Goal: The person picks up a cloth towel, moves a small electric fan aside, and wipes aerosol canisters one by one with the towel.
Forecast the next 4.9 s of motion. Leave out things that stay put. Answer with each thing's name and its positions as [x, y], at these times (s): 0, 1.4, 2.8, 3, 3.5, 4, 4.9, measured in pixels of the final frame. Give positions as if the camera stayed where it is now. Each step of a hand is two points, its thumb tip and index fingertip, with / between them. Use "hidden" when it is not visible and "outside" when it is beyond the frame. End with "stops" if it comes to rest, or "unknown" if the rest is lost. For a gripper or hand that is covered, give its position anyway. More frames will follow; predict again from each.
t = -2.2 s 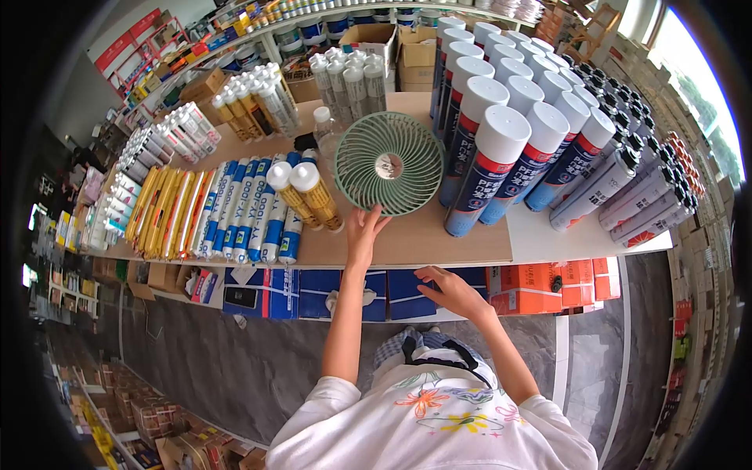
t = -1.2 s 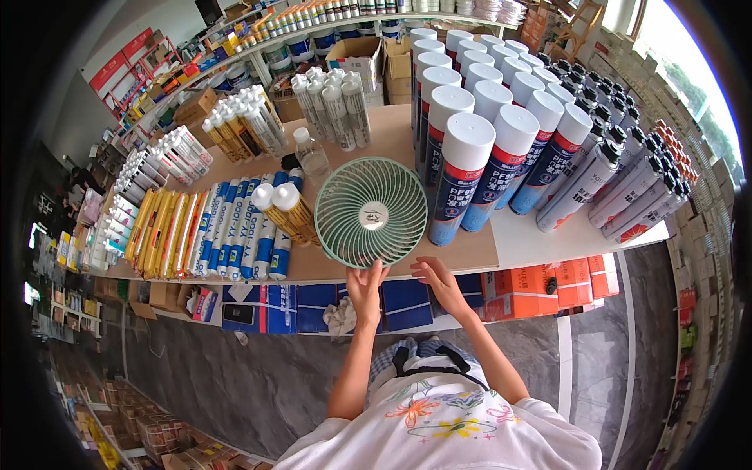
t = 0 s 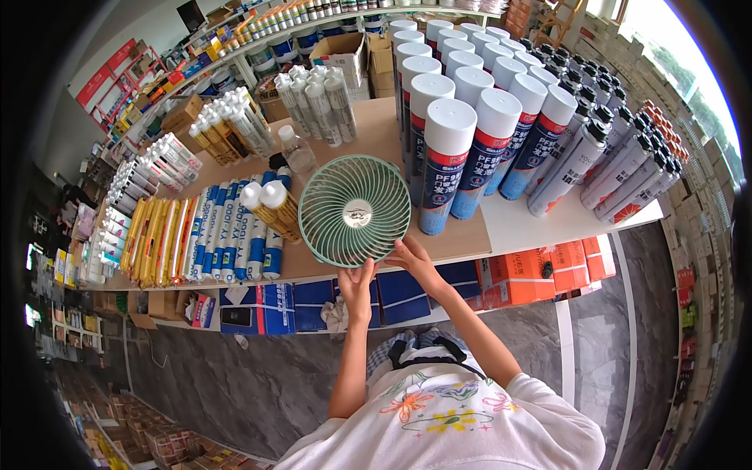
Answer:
left hand: [371, 262]/[350, 246] [392, 271]/[386, 255] [543, 294]/[535, 270] [545, 307]/[535, 283] [468, 352]/[444, 344] [363, 367]/[335, 355] [345, 331]/[340, 324]
right hand: [398, 240]/[388, 234] [419, 252]/[411, 242] [555, 288]/[563, 267] [546, 297]/[551, 273] [475, 337]/[470, 312] [371, 364]/[361, 342] [356, 330]/[349, 318]

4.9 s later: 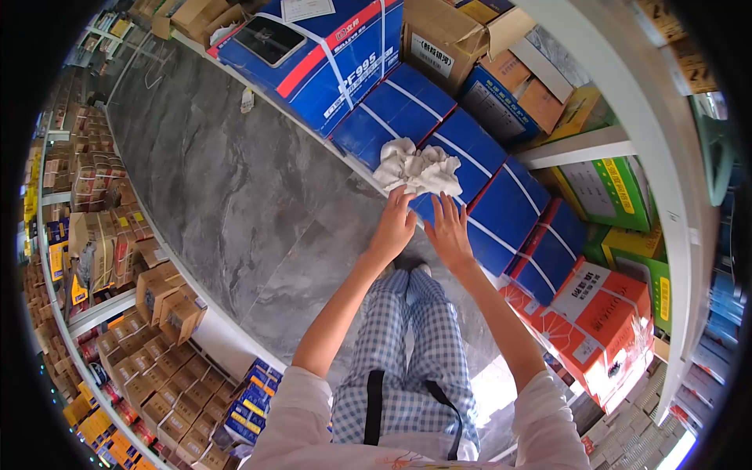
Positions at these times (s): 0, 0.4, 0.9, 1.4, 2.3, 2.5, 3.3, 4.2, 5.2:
white cloth towel: [417, 170] [421, 167] [446, 171] [618, 379] [636, 445] [640, 421] [686, 389] hidden [708, 374]
left hand: [414, 211]/[418, 193] [416, 182]/[417, 173] [467, 162]/[460, 154] [652, 428]/[648, 416] [651, 448]/[669, 429] [635, 413]/[643, 394] [681, 389]/[689, 371] unknown
right hand: [426, 222]/[435, 197] [423, 209]/[425, 187] [457, 231]/[480, 201] [586, 410]/[650, 329] unknown

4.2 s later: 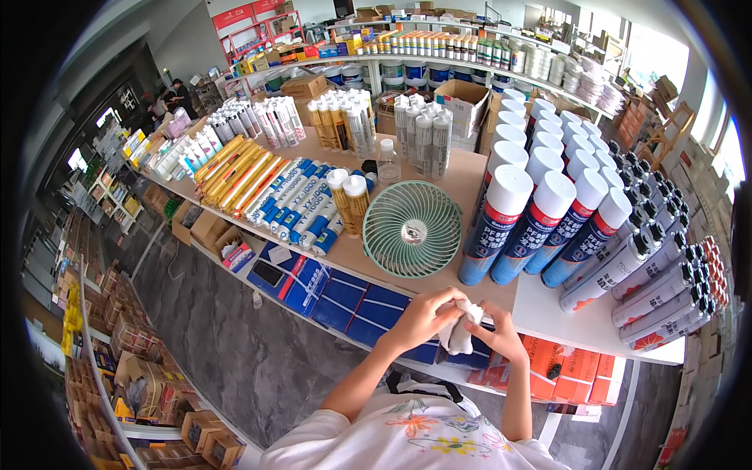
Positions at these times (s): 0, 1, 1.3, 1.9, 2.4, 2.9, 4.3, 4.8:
white cloth towel: [459, 325] [447, 312] [450, 317] [458, 326] [464, 324] [456, 332] [443, 331] [471, 346]
left hand: [460, 311]/[461, 301] [422, 292]/[420, 284] [419, 294]/[417, 279] [466, 325]/[466, 305] [463, 333]/[468, 316] [463, 321]/[469, 312] [428, 304]/[433, 298] [446, 343]/[462, 329]
right hand: [465, 326]/[472, 317] [491, 328]/[498, 341] [485, 317]/[488, 331] [472, 310]/[469, 306] [480, 310]/[475, 303] [481, 312]/[478, 300] [468, 326]/[478, 308] [493, 340]/[503, 332]

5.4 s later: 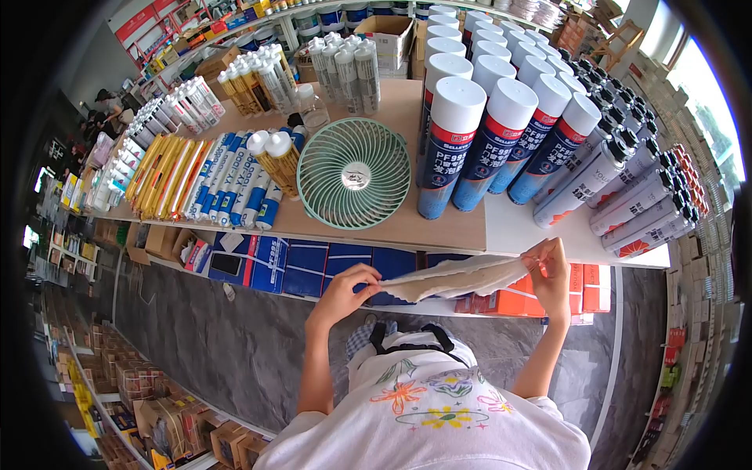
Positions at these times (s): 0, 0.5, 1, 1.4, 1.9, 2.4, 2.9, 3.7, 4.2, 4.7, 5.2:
white cloth towel: [452, 281] [437, 275] [442, 265] [446, 275] [435, 256] [433, 283] [429, 281] [424, 274] [436, 281] [442, 264] [424, 267]
left hand: [380, 291]/[378, 286] [351, 255]/[345, 253] [372, 257]/[363, 254] [382, 261]/[381, 271] [435, 266]/[432, 261] [435, 269]/[437, 257] [431, 264]/[436, 254] [422, 261]/[426, 240] [416, 277]/[422, 247] [410, 278]/[409, 265] [400, 277]/[389, 261]
right hand: [526, 262]/[539, 259] [533, 241]/[547, 243] [521, 248]/[538, 250] [519, 236]/[516, 239] [456, 254]/[467, 259] [450, 271]/[459, 266] [432, 284]/[440, 263] [440, 264]/[448, 235] [456, 263]/[463, 239] [464, 248]/[472, 227] [471, 236]/[477, 218]

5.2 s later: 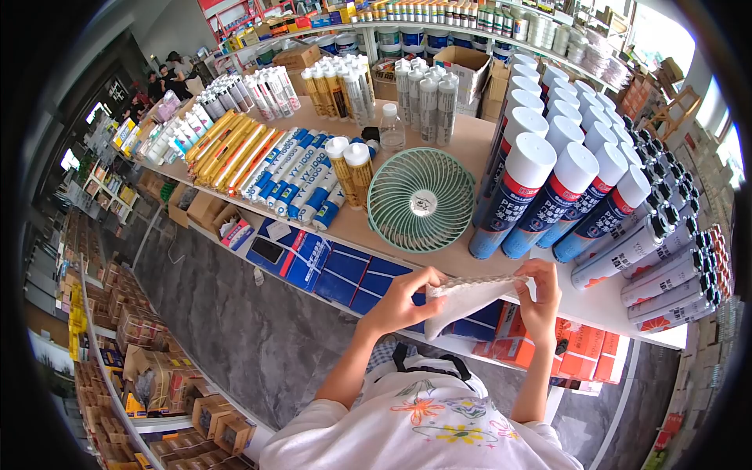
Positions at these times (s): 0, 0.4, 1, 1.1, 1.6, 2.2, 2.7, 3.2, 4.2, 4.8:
white cloth towel: [468, 301] [468, 293] [467, 317] [472, 320] [466, 300] [474, 286] [487, 336] [485, 315] [491, 313] [510, 334]
left hand: [445, 305]/[438, 288] [452, 306]/[458, 285] [463, 320]/[465, 315] [465, 322]/[466, 314] [476, 308]/[474, 292] [482, 292]/[478, 275] [490, 410]/[506, 398] [490, 295]/[487, 273] [486, 309]/[476, 290] [483, 323]/[490, 299]
right hand: [516, 282]/[525, 267] [502, 274]/[509, 259] [470, 281]/[480, 261] [465, 286]/[469, 267] [492, 301]/[497, 287] [506, 313]/[502, 305] [508, 288]/[477, 276] [512, 283]/[479, 269] [508, 307]/[506, 295] [530, 314]/[523, 310]

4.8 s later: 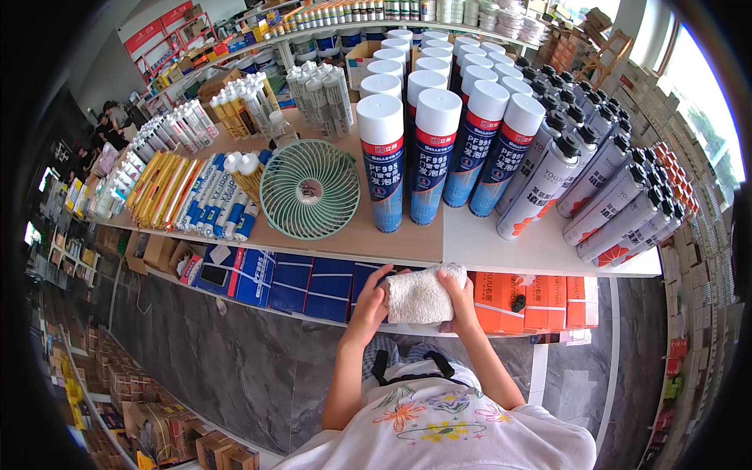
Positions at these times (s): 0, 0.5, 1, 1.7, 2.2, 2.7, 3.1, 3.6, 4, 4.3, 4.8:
small green electric fan: [310, 189] [310, 189] [310, 189] [358, 254] [494, 309] [552, 321] [548, 323] [526, 321] [516, 310] [510, 310] [497, 308]
white cloth towel: [422, 296] [404, 290] [398, 293] [461, 312] [563, 344] [597, 346] [599, 339] [591, 345] [590, 346] [588, 345] [583, 344]
left hand: [379, 288]/[393, 265] [309, 239]/[293, 233] [305, 230]/[296, 217] [346, 302]/[328, 279] [470, 353]/[454, 329] [521, 349]/[516, 326] [519, 342]/[516, 324] [500, 339]/[498, 322] [492, 328]/[491, 311] [484, 327]/[484, 310] [469, 327]/[470, 307]
right hand: [438, 271]/[436, 270] [418, 266]/[416, 265] [413, 271]/[414, 272] [483, 292]/[478, 292] [586, 330]/[579, 323] [620, 340]/[612, 334] [622, 335]/[614, 330] [615, 341]/[606, 337] [613, 343]/[605, 338] [611, 341]/[603, 338] [606, 342]/[597, 337]

